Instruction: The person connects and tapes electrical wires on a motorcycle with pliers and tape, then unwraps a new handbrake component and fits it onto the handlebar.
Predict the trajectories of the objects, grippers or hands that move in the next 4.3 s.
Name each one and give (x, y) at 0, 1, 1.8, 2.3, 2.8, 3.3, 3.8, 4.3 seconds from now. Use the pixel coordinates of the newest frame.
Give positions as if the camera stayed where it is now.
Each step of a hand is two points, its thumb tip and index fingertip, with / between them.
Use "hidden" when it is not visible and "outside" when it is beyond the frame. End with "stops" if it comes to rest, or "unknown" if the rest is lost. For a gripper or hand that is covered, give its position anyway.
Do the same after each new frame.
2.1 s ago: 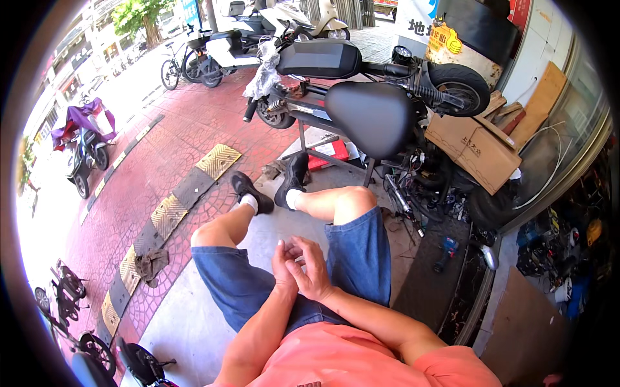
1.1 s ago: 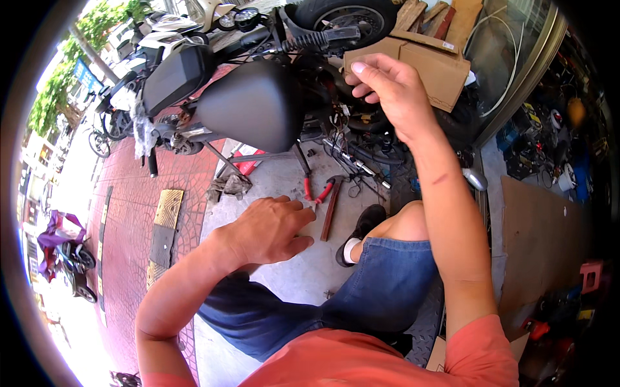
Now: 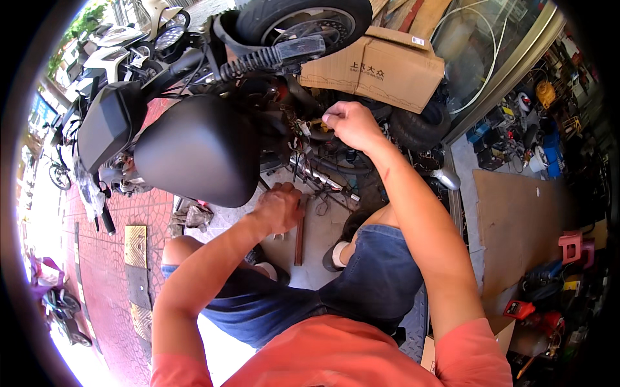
wire harness with white and yellow connectors: (327, 189) (307, 177) (298, 174) (299, 175) (295, 167) (298, 169) (296, 180) (297, 180)
left hand: (300, 214)/(296, 196) (309, 177)/(307, 174) (305, 169)/(306, 167) (300, 168)/(302, 166) (303, 156)/(307, 156) (304, 164)/(306, 170) (293, 169)/(303, 172) (290, 166)/(302, 171)
right hand: (323, 119)/(326, 118) (317, 146)/(314, 146) (308, 156)/(310, 150) (310, 159)/(310, 159) (315, 154)/(319, 159) (320, 154)/(321, 157) (323, 176)/(325, 177) (321, 170)/(322, 173)

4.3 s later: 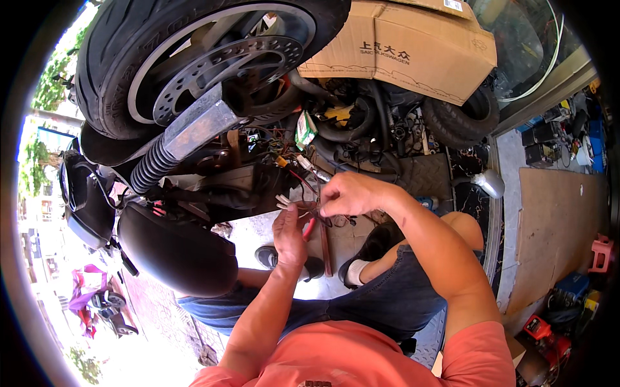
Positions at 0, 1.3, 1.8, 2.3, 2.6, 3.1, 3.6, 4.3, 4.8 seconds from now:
wire harness with white and yellow connectors: (310, 196) (309, 200) (312, 194) (313, 193) (313, 198) (313, 197) (317, 189) (343, 187) hidden
left hand: (290, 204)/(307, 204) (281, 212)/(296, 214) (292, 214)/(305, 212) (300, 213)/(309, 210) (288, 215)/(302, 214) (285, 220)/(298, 217) (289, 219)/(302, 212) (336, 191)/(343, 164) (347, 153)/(339, 132)
right hand: (326, 211)/(330, 209) (315, 154)/(319, 148) (308, 155)/(318, 156) (300, 161)/(303, 166) (295, 166)/(298, 174) (297, 163)/(301, 169) (316, 158)/(310, 162) (324, 159)/(319, 159) (332, 140)/(329, 142)

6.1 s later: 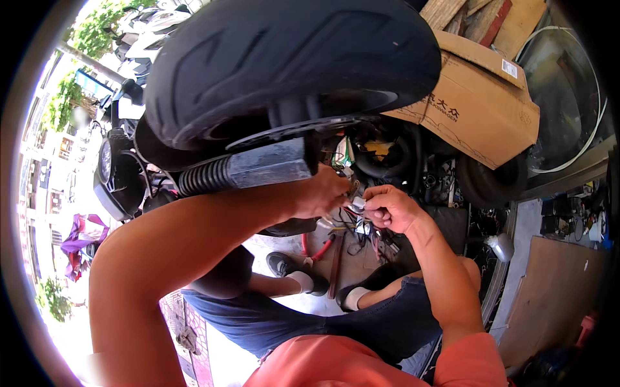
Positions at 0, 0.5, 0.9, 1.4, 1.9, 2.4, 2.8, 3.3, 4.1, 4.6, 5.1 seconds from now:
wire harness with white and yellow connectors: (356, 215) (346, 189) (350, 197) (353, 201) (354, 203) (357, 206) (355, 198) (341, 194) (377, 224) stops
left hand: (350, 204)/(342, 197) (333, 171)/(331, 166) (338, 168)/(335, 164) (341, 174)/(339, 172) (340, 174)/(335, 170) (344, 177)/(338, 172) (323, 166)/(324, 163) (311, 175)/(309, 170) (339, 200)/(309, 189) (308, 178)/(308, 170) (360, 233)/(366, 221)
right hand: (369, 203)/(366, 204) (342, 164)/(343, 171) (347, 179)/(343, 168) (348, 179)/(344, 176) (352, 178)/(348, 174) (354, 178)/(351, 175) (356, 169)/(354, 168) (344, 175)/(347, 171) (367, 199)/(367, 204) (367, 209)/(372, 208) (377, 193)/(378, 199)

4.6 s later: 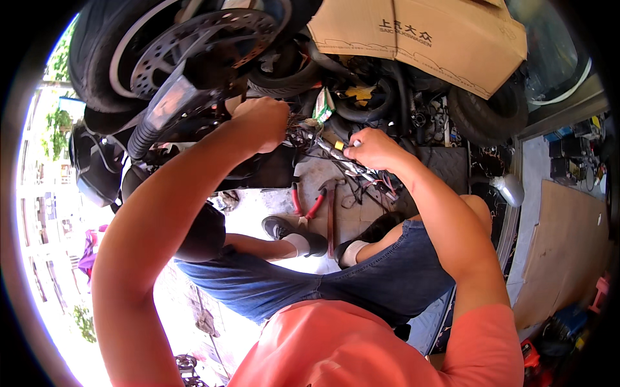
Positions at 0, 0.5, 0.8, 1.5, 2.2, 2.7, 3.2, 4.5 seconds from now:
wire harness with white and yellow connectors: (368, 174) (361, 171) (361, 172) (345, 168) (352, 152) (421, 116) (502, 188) (474, 181)
tangled multicolored wire bundle: (302, 134) (287, 132) stops
thin black cable: hidden hidden hidden hidden hidden (336, 186) (302, 179) (353, 183)
left hand: (274, 129)/(275, 122) (332, 176)/(337, 162) (352, 164)/(349, 165) (343, 156)/(346, 171) (351, 146)/(352, 162) (341, 200)/(339, 207) (327, 217)/(333, 211) (351, 187)/(355, 176)
right hand: (347, 154)/(354, 153) (356, 136)/(359, 142) (356, 142)/(359, 148) (334, 136)/(342, 136) (339, 104)/(348, 106) (446, 66)/(449, 75) (544, 150)/(537, 155) (295, 121)/(288, 122)

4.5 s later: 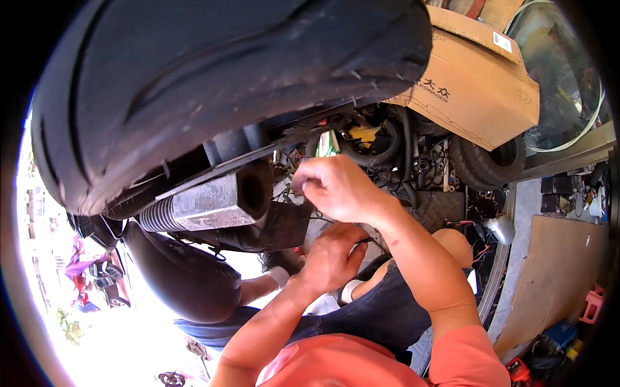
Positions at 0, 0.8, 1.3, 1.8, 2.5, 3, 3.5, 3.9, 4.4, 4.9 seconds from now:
tangled multicolored wire bundle: (301, 193) (301, 193) (301, 193) (301, 193) (313, 199) (322, 210) (306, 214) stops
thin black cable: (362, 242) (316, 237) (313, 256) (311, 266) (314, 262) (332, 255) (317, 239) (317, 244) (318, 240) (321, 249)
left hand: (360, 246)/(365, 235) (312, 264)/(314, 257) (314, 267)/(312, 258) (311, 280)/(309, 269) (313, 281)/(311, 272) (338, 276)/(339, 270) (334, 257)/(340, 253) (330, 256)/(336, 248) (327, 257)/(332, 247) (331, 256)/(338, 255)
right hand: (311, 184)/(303, 182) (341, 196)/(335, 194) (354, 193)/(352, 188) (337, 211)/(340, 210) (327, 192)/(331, 192) (341, 236)/(339, 235) (335, 230)/(337, 235) (333, 227)/(331, 231) (334, 231)/(327, 233) (332, 231)/(324, 234)

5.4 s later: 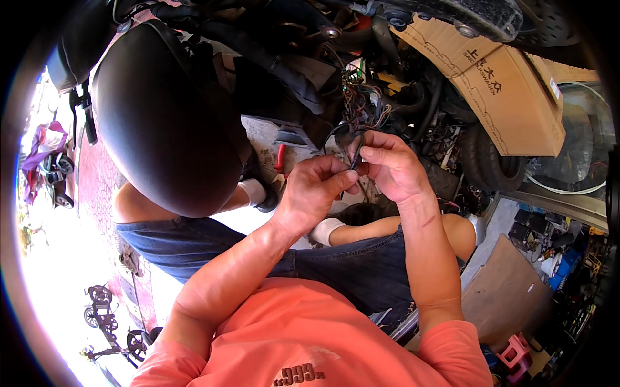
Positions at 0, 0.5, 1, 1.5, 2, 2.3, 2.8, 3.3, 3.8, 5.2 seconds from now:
tangled multicolored wire bundle: (363, 104) (365, 105) (363, 108) (363, 109) (350, 112) (349, 108) (354, 110) (352, 110) (354, 104) (341, 101)
thin black cable: (344, 163) (346, 163) (340, 162) (336, 153) (336, 146) (335, 149) (333, 142) (348, 161) hidden hidden
left hand: (354, 172)/(354, 181) (353, 174)/(355, 178) (347, 166)/(352, 170) (343, 163)/(348, 170) (340, 160)/(346, 165) (329, 156)/(336, 165) (331, 157)/(338, 167) (342, 173)/(343, 153) (359, 141)/(362, 134) (349, 142)/(349, 138)
right hand: (366, 147)/(355, 147) (364, 149)/(354, 147) (358, 144)/(351, 146) (353, 146)/(347, 151) (379, 124)/(373, 123) (368, 146)/(366, 140) (368, 139)/(365, 138) (366, 142)/(362, 141) (370, 134)/(374, 140) (273, 207)/(285, 208)

